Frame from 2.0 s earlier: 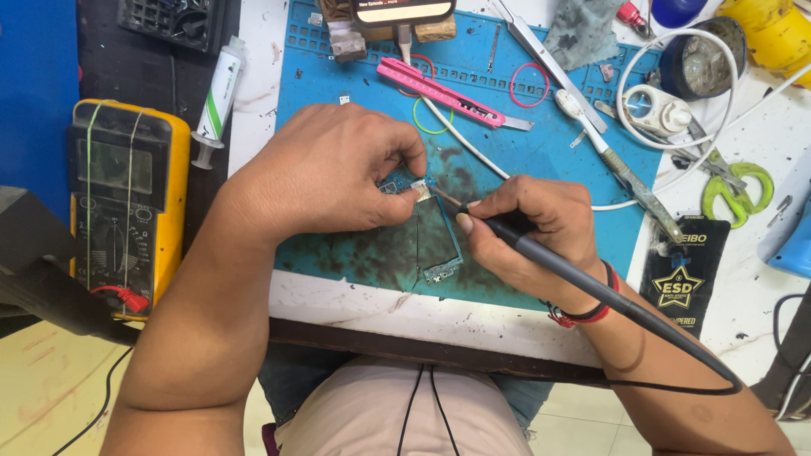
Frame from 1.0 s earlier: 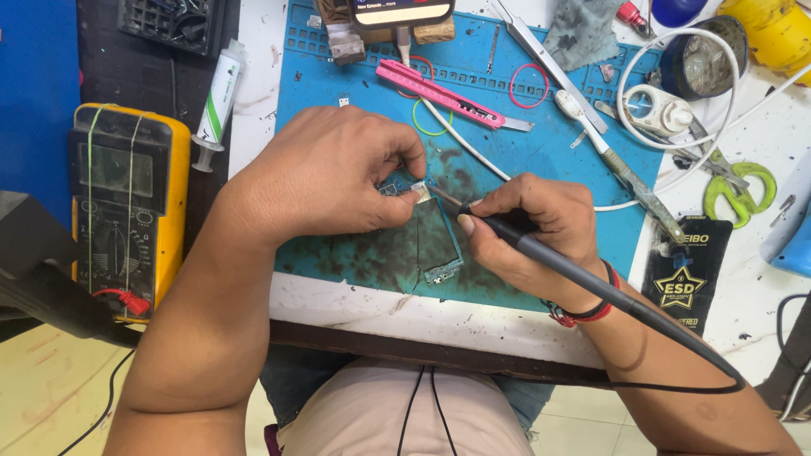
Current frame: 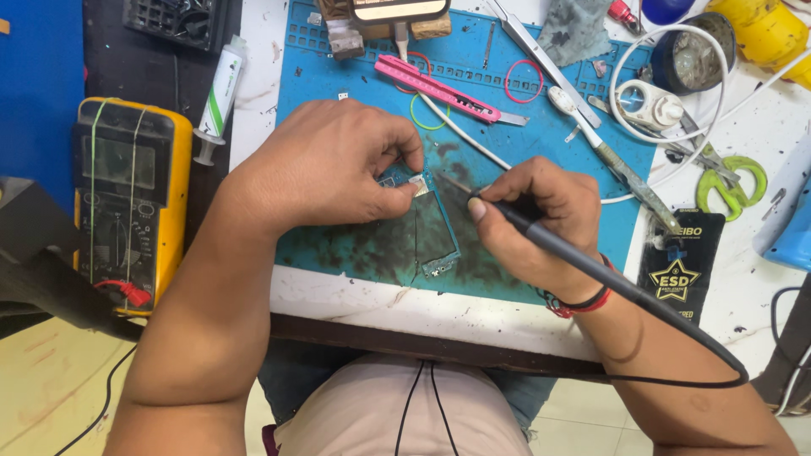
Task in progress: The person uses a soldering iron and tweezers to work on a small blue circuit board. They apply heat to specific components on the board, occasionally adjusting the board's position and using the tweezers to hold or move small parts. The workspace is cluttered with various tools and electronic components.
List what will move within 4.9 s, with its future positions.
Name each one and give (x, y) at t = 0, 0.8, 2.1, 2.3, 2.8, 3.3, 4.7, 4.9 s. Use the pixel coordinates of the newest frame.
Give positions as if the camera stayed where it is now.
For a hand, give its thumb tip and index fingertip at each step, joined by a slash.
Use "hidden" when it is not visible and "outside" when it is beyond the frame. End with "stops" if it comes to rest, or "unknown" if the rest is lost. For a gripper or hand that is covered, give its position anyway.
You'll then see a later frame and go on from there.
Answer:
grey soldering iron: (573, 256) (575, 249) (548, 232) (555, 228) (552, 234) (562, 234) (533, 293) (532, 294)
small blue circuit board: (417, 187) (419, 199) (412, 203) (413, 204) (415, 215) (413, 220) (414, 200) (414, 199)
left hand: (401, 195)/(406, 168) (409, 219)/(398, 162) (404, 227)/(397, 195) (406, 229)/(396, 199) (410, 238)/(400, 204) (408, 244)/(402, 207) (411, 233)/(412, 206) (412, 232)/(412, 208)
right hand: (477, 202)/(495, 201) (488, 193)/(502, 194) (468, 185)/(483, 172) (469, 181)/(485, 169) (476, 180)/(488, 174) (481, 196)/(492, 188) (464, 234)/(477, 233) (463, 236)/(476, 237)

